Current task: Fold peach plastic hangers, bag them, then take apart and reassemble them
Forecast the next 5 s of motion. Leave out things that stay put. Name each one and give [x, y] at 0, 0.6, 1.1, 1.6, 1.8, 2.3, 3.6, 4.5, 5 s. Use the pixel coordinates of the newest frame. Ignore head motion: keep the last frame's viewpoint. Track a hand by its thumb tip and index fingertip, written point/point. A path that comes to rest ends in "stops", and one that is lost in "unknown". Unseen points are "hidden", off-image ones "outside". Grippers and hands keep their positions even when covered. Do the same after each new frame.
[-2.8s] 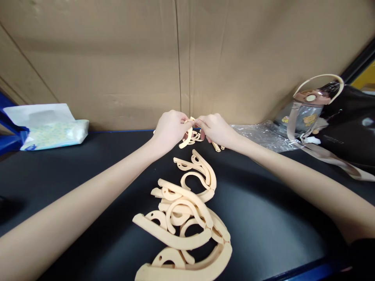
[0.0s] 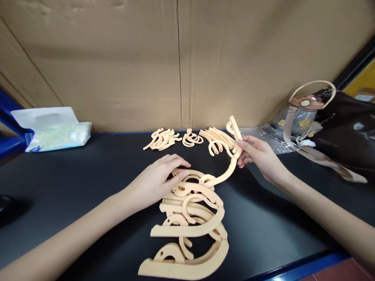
peach folding hanger: [229, 165] [245, 161] [235, 165] [241, 149] [257, 134] [215, 138] [168, 148] [192, 127] [201, 132]
peach hanger end clip: hidden hidden [193, 150] [195, 138] [158, 127] hidden hidden hidden hidden
left hand: [187, 172]/[189, 170] [202, 143]/[208, 151] [197, 142]/[202, 144] [198, 134]/[200, 144] [166, 122]/[164, 124] [168, 113]/[172, 126] [195, 138]/[178, 140] [192, 117]/[192, 121] [193, 126]/[195, 136]
right hand: [233, 140]/[237, 145] [227, 138]/[227, 141] [212, 138]/[212, 140] [210, 128]/[213, 136] [212, 113]/[211, 117] [224, 109]/[222, 111] [222, 123]/[217, 126] [196, 122]/[198, 128] [204, 129]/[201, 129]

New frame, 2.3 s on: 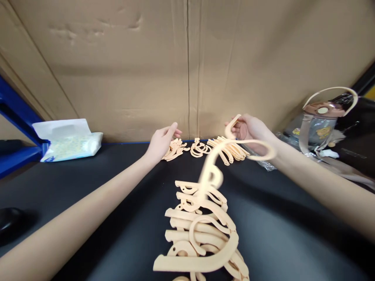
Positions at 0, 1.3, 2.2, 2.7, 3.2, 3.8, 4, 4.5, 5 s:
peach folding hanger: [226, 148] [176, 159] [201, 137] [210, 142] [268, 150] [256, 160] [248, 179] [241, 189] [237, 189]
peach hanger hook: hidden hidden hidden [200, 151] [201, 140] [198, 146] [198, 148] [199, 147] [204, 148]
left hand: [177, 123]/[181, 135] [206, 149]/[188, 151] [203, 127]/[202, 131] [204, 137]/[206, 147] [205, 134]/[203, 141] [194, 141]/[195, 140] [195, 144]/[195, 141] [197, 138]/[199, 139] [205, 152]/[202, 154]
right hand: [235, 119]/[234, 120] [232, 132]/[226, 135] [207, 133]/[209, 138] [214, 139]/[211, 139] [228, 122]/[225, 129] [222, 132]/[224, 140] [215, 142]/[217, 151] [211, 145]/[212, 155] [214, 144]/[216, 152]

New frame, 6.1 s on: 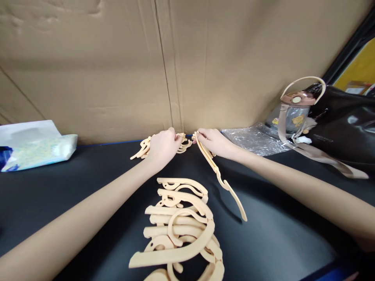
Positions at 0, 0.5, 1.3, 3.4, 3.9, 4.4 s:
peach folding hanger: [220, 178] [222, 179] [193, 147] [218, 135] hidden hidden
peach folding hanger: [180, 226] [180, 226] [180, 226] [180, 226] [180, 226] [176, 218]
peach hanger end clip: hidden hidden [183, 170] [134, 146] [128, 146] [128, 146]
left hand: [177, 136]/[174, 140] [181, 143]/[176, 151] [186, 136]/[193, 151] [143, 136]/[140, 141] [154, 134]/[147, 139] [162, 175]/[142, 190]
right hand: [197, 134]/[196, 143] [197, 139]/[200, 147] [212, 117]/[210, 119] [209, 127]/[215, 135] [208, 131]/[216, 136] [170, 190]/[184, 190]

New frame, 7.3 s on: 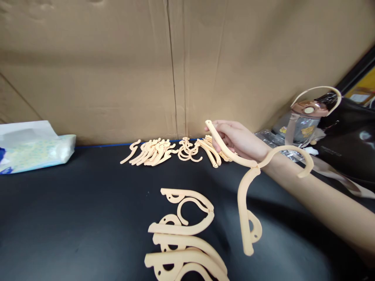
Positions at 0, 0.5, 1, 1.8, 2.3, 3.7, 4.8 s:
peach folding hanger: [257, 168] [223, 167] [189, 178] [177, 191] [162, 177] [161, 161] [210, 166]
right hand: [211, 128]/[204, 132] [218, 123]/[218, 125] [231, 152]/[238, 155] [192, 189]/[186, 182] [209, 136]/[209, 135] [160, 177]/[170, 182] [195, 155]/[190, 155]

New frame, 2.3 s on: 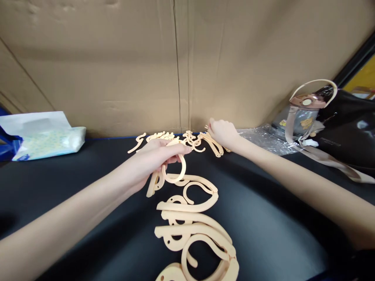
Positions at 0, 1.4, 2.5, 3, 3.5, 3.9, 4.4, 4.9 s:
peach folding hanger: [167, 162] [166, 149] [211, 155] [244, 145] [199, 131] [189, 135] [197, 140] [216, 130]
peach hanger hook: hidden hidden [182, 158] [190, 132] [194, 142] [194, 142] hidden hidden
peach hanger end clip: hidden hidden hidden hidden hidden hidden [188, 142] [142, 134]
left hand: [192, 147]/[175, 160] [162, 128]/[177, 129] [183, 145]/[190, 149] [195, 128]/[195, 131] [183, 118]/[189, 137] [186, 135]/[185, 139] [196, 142]/[196, 147] [155, 127]/[150, 128]
right hand: [211, 127]/[211, 127] [167, 155]/[176, 162] [198, 142]/[193, 143] [217, 111]/[210, 111] [224, 107]/[226, 104] [202, 133]/[202, 134] [203, 142]/[201, 145] [214, 127]/[213, 131]

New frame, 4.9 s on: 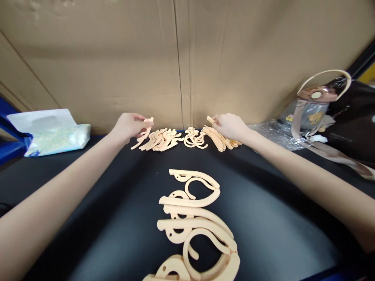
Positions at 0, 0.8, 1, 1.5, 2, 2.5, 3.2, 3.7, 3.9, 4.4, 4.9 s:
peach folding hanger: [218, 126] [224, 134] hidden hidden hidden hidden hidden hidden hidden hidden hidden
peach folding hanger: [194, 187] [194, 187] [194, 187] [193, 183] [205, 155] [234, 159] [253, 136] [216, 132] [203, 130] [198, 141] [201, 148]
peach hanger end clip: [144, 130] [142, 141] [142, 142] hidden hidden hidden hidden hidden hidden hidden hidden
left hand: [157, 124]/[152, 124] [145, 137]/[148, 137] [146, 135]/[149, 135] [187, 160]/[165, 173] [191, 131]/[195, 135] [202, 140]/[205, 146] [156, 125]/[150, 130] [176, 109]/[184, 130] [197, 123]/[201, 134] [208, 146]/[201, 144] [205, 148]/[204, 150]
right hand: [216, 123]/[215, 127] [219, 127]/[221, 129] [219, 126]/[219, 126] [192, 176]/[199, 171] [203, 133]/[206, 133] [215, 138]/[210, 140] [215, 118]/[213, 126] unknown

